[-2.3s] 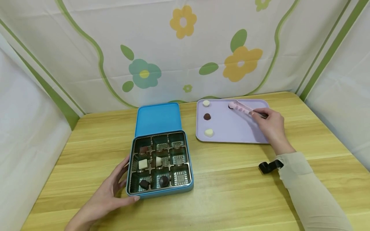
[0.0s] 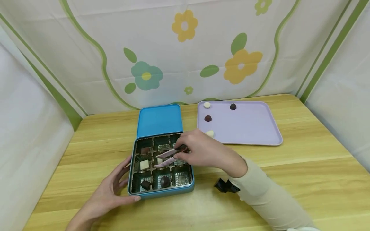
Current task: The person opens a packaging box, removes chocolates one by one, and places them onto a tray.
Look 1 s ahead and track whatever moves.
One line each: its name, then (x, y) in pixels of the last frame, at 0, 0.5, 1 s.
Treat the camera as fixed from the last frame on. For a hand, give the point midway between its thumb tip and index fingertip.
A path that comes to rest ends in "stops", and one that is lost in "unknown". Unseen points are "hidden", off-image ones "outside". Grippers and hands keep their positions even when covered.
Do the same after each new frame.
pink-tipped tongs: (172, 155) (176, 154) (187, 146)
white oval chocolate: (160, 161) (160, 159) (166, 151)
right hand: (175, 155) (180, 152) (194, 145)

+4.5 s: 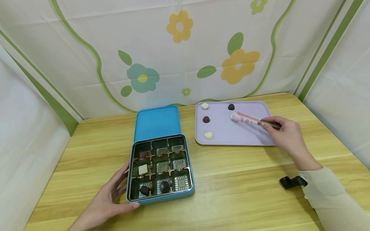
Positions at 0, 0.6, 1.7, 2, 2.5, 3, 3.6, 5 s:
pink-tipped tongs: (254, 121) (253, 121) (255, 119) (248, 121) (214, 140) (188, 162) (170, 177) (169, 176)
right hand: (263, 122) (262, 122) (264, 121) (255, 123) (221, 142) (196, 162) (171, 176) (171, 178)

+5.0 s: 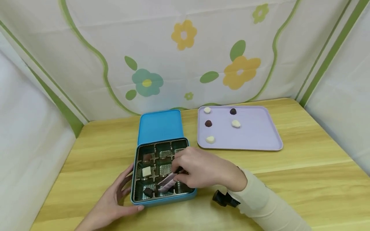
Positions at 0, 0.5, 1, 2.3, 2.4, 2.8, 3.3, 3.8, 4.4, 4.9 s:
pink-tipped tongs: (172, 178) (173, 178) (173, 175) (185, 164) (189, 161) (221, 157) (246, 148) (260, 139) stops
dark round chocolate ball: hidden hidden (169, 185) (168, 176) (169, 173) (198, 164) (222, 149) (238, 136) stops
right hand: (174, 180) (174, 178) (176, 175) (192, 163) (198, 161) (229, 156) (255, 149) (268, 142) stops

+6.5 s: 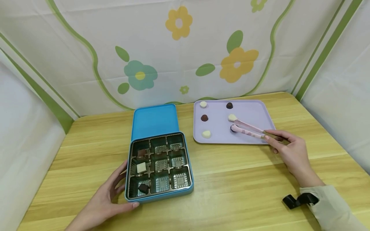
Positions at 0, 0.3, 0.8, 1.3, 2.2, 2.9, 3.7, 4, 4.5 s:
pink-tipped tongs: (257, 132) (257, 133) (257, 135) (261, 135) (259, 133) (260, 136) (258, 132) (232, 138) (175, 140)
right hand: (267, 135) (266, 136) (265, 137) (269, 136) (267, 136) (269, 137) (267, 136) (239, 140) (180, 140)

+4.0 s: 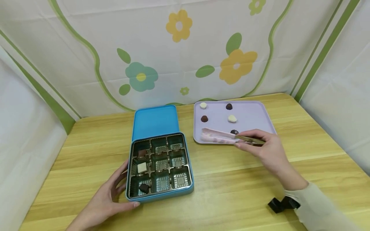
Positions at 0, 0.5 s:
pink-tipped tongs: (231, 138) (175, 140)
right hand: (238, 140) (180, 140)

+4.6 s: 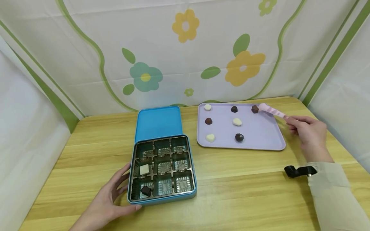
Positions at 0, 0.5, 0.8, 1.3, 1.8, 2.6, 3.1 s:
pink-tipped tongs: (280, 114) (273, 114) (274, 115) (276, 114) (277, 115) (281, 112) (233, 121)
right hand: (288, 116) (283, 115) (282, 116) (283, 115) (284, 117) (286, 113) (242, 123)

